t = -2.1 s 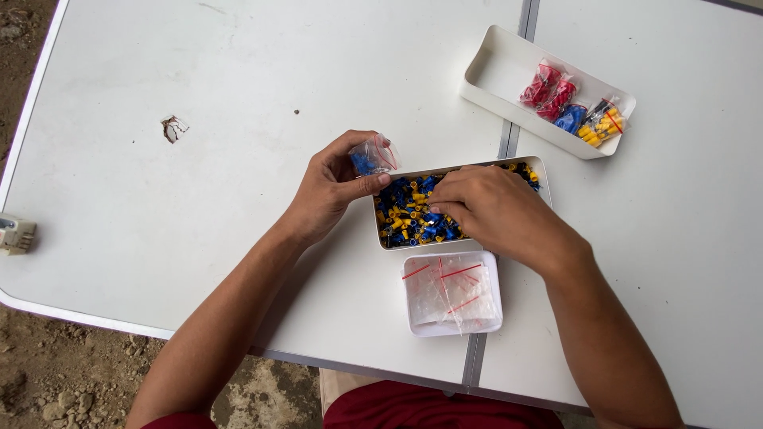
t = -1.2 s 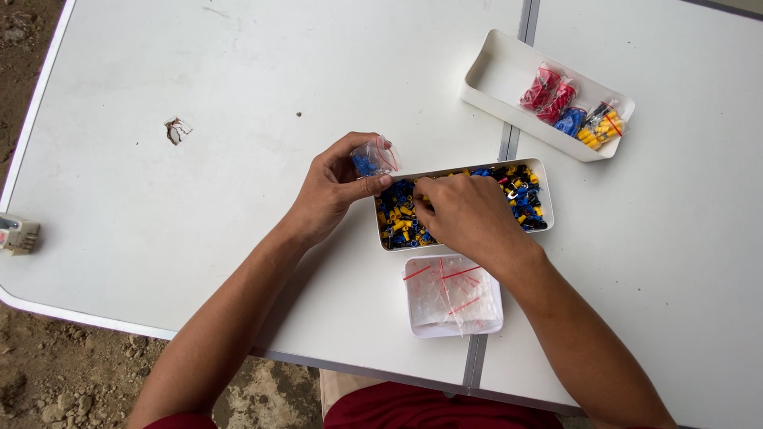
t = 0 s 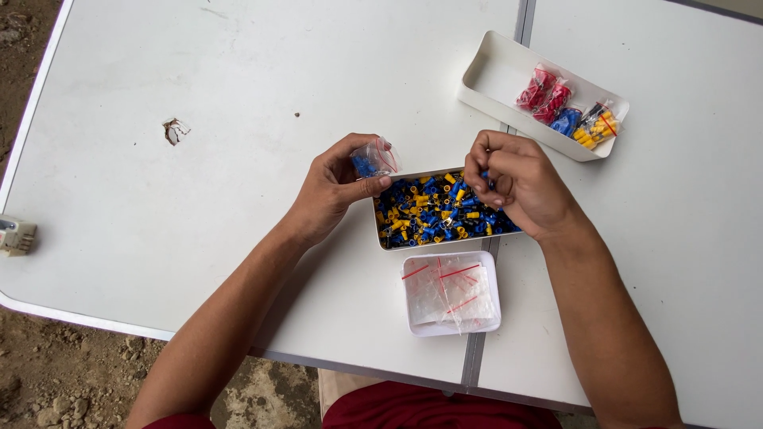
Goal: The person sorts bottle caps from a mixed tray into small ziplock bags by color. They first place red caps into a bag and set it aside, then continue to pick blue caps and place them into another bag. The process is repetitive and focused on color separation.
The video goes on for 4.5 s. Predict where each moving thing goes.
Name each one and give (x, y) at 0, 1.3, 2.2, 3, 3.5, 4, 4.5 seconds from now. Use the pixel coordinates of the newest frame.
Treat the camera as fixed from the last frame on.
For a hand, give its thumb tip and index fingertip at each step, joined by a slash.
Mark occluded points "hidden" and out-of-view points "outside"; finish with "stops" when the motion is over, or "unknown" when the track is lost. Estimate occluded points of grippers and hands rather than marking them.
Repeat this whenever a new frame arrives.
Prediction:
small ziplock bag of blue terminals: (374, 160) (373, 161) (375, 161) (381, 173) stops
handful of blue ring terminals: (486, 179) (453, 191) hidden hidden (465, 180) (460, 177) (470, 183)
left hand: (390, 183)/(388, 145) (390, 184)/(387, 146) (391, 183)/(387, 147) (399, 196)/(394, 157) (403, 198)/(403, 165) (406, 201)/(406, 167) (401, 196)/(399, 165)
right hand: (485, 172)/(480, 164) (444, 178)/(428, 174) (416, 210)/(411, 199) (418, 166)/(412, 159) (413, 161)/(411, 150) (462, 171)/(429, 149) (449, 149)/(436, 153)

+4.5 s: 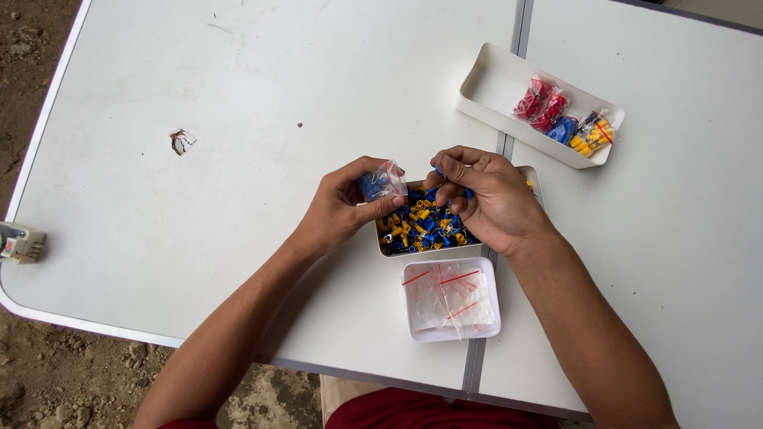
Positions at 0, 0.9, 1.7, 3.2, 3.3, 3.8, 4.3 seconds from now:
handful of blue ring terminals: (467, 192) (439, 198) (444, 183) hidden (453, 189) (437, 182) (414, 187)
right hand: (446, 159)/(434, 163) (428, 155)/(414, 167) (444, 173)/(424, 158) (424, 192)/(413, 187) (456, 194)/(428, 171) (442, 181)/(431, 169) (415, 194)/(420, 183)

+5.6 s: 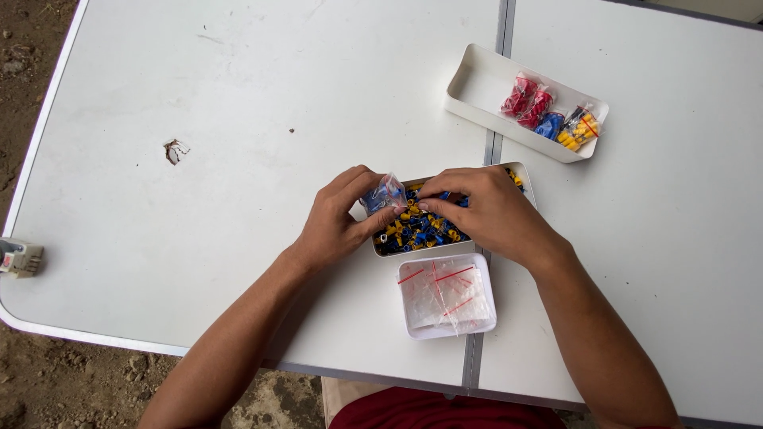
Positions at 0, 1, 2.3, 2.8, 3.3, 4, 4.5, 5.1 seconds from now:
small ziplock bag of blue terminals: (384, 195) (387, 198) (382, 195) (362, 179) stops
left hand: (399, 207)/(391, 185) (402, 210)/(401, 178) (399, 207)/(394, 177) (382, 187)/(372, 165) stops
right hand: (428, 203)/(417, 199) (418, 188)/(415, 178) (398, 212)/(389, 201) (404, 236)/(402, 227) (435, 224)/(422, 224) (418, 221)/(413, 220) (408, 209)/(404, 205) (403, 206)/(408, 207)

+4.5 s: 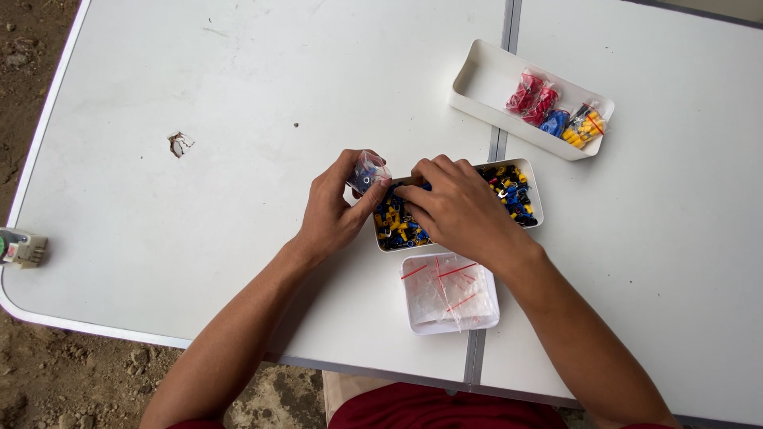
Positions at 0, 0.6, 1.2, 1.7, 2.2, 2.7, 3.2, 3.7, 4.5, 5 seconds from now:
small ziplock bag of blue terminals: (367, 173) (366, 172) (382, 186) (382, 190) (365, 171) (380, 185) (372, 182) (372, 181) (373, 179) (377, 189)
blue ring terminal: hidden hidden hidden hidden hidden hidden hidden hidden (404, 178) (385, 187)
left hand: (387, 180)/(378, 162) (386, 179)/(376, 161) (396, 198)/(389, 175) (398, 199)/(394, 176) (383, 179)/(375, 163) (393, 195)/(385, 173) (390, 191)/(385, 171) (389, 187)/(382, 171) (390, 189)/(383, 173) (395, 198)/(392, 181)
right hand: (412, 204)/(408, 200) (407, 201)/(412, 202) (422, 186)/(414, 178) (406, 192)/(395, 188) (398, 193)/(398, 198) (413, 180)/(402, 175) (410, 186)/(408, 187) (409, 201)/(411, 198) (417, 185)/(410, 171) (398, 185)/(387, 183)

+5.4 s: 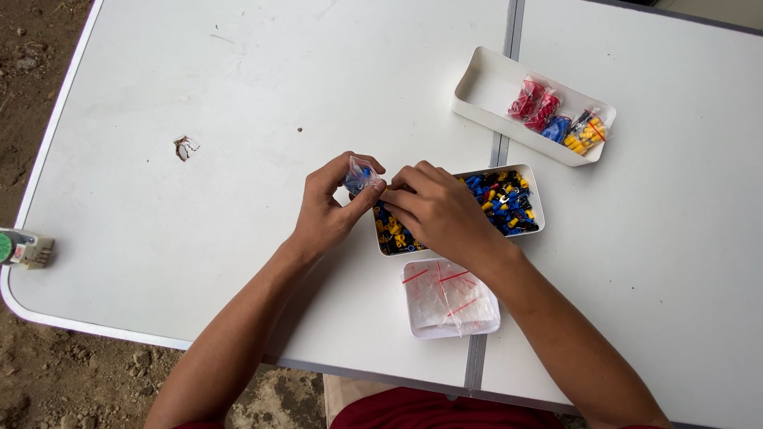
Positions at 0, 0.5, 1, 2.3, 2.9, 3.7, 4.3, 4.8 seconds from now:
small ziplock bag of blue terminals: (360, 176) (365, 180) (382, 195) (354, 173) (355, 174) (357, 174) (377, 194) (367, 182)
left hand: (379, 183)/(379, 171) (385, 188)/(378, 177) (400, 206)/(392, 183) (379, 180)/(373, 170) (380, 180)/(373, 171) (381, 180)/(374, 170) (396, 203)/(389, 183) (390, 193)/(383, 181)
right hand: (389, 201)/(383, 199) (411, 187)/(408, 181) (413, 193)/(398, 181) (411, 212)/(404, 204) (411, 211)/(385, 201) (397, 192)/(396, 193) (408, 185)/(397, 185) (410, 188)/(403, 184)

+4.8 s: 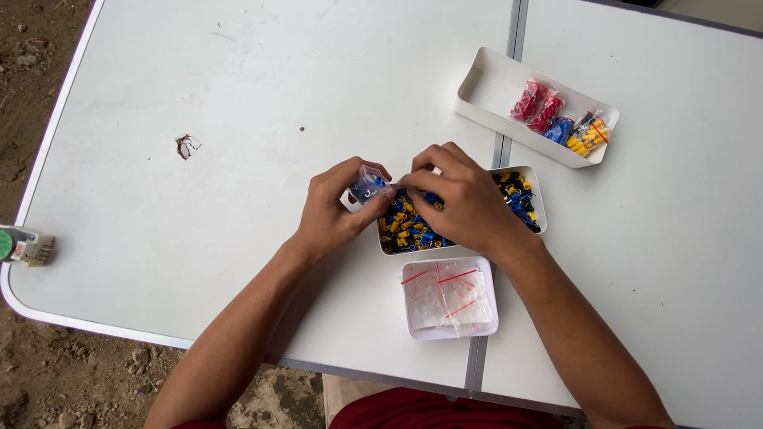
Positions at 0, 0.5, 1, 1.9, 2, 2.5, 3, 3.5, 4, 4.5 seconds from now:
left hand: (391, 194)/(384, 183) (388, 192)/(380, 182) (387, 189)/(380, 180) (386, 190)/(379, 180) (387, 190)/(380, 181) (388, 190)/(380, 179) (393, 197)/(385, 183) (390, 197)/(386, 182) (383, 179)/(377, 169) (384, 181)/(377, 171)
right hand: (412, 190)/(404, 185) (405, 204)/(397, 202) (432, 200)/(427, 196) (415, 206)/(397, 209) (422, 204)/(408, 209) (406, 189)/(404, 195) (415, 184)/(405, 176) (412, 180)/(400, 174) (400, 201)/(407, 202) (396, 200)/(396, 197)

